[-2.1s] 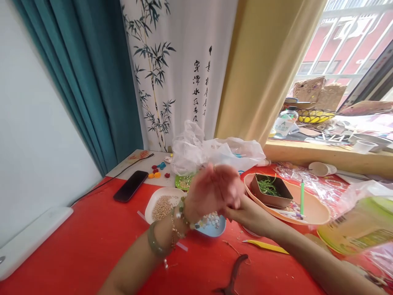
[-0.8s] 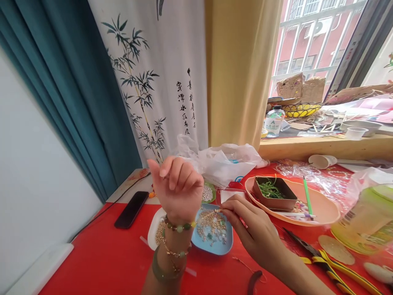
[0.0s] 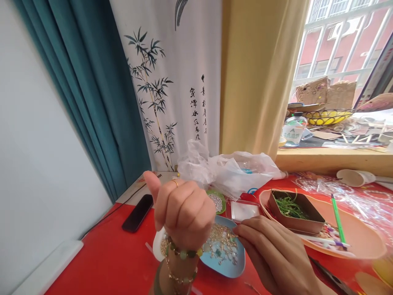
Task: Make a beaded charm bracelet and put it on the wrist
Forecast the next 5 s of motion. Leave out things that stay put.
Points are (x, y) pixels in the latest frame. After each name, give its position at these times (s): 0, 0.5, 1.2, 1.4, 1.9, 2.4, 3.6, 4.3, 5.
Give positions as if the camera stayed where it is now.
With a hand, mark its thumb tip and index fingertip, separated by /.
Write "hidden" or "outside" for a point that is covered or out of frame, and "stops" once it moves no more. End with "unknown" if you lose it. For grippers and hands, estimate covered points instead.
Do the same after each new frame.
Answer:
green beaded charm bracelet: (184, 253) (188, 250) (219, 235) (216, 235) (220, 235) (219, 235) (222, 251) (201, 237) (210, 223)
left hand: (148, 180)/(166, 228) (185, 170)/(207, 212) (250, 180)/(244, 201) (244, 176)/(240, 195) (217, 169)/(233, 193) (223, 171)/(234, 193) (221, 181)/(227, 201) (224, 169)/(231, 192) (249, 169)/(256, 187)
right hand: (245, 236)/(235, 231) (241, 228)/(234, 226) (238, 214)/(228, 219) (238, 216)/(226, 214) (238, 214)/(230, 211) (239, 212)/(235, 211) (246, 220)/(248, 229) (229, 235)/(226, 235) (219, 252)/(211, 240)

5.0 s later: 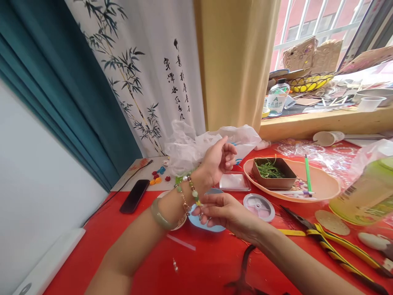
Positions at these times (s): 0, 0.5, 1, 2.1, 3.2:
green beaded charm bracelet: (194, 191) (190, 188) (182, 188) (202, 182) (198, 178)
left hand: (228, 139)/(233, 153) (223, 137)/(229, 151) (213, 140)/(218, 153) (224, 140)/(232, 152) (214, 142)/(221, 153)
right hand: (202, 212)/(196, 205) (198, 216)/(201, 218) (202, 212)/(208, 213) (199, 200)/(195, 191) (203, 189)/(203, 196)

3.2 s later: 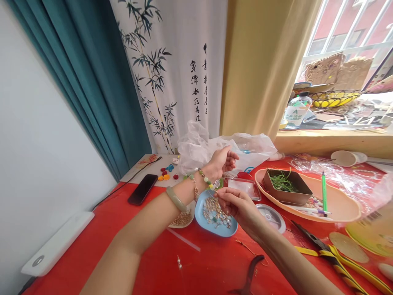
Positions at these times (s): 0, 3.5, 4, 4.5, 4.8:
green beaded charm bracelet: (208, 180) (241, 126) stops
left hand: (231, 147)/(237, 159) (246, 138)/(249, 133) unknown

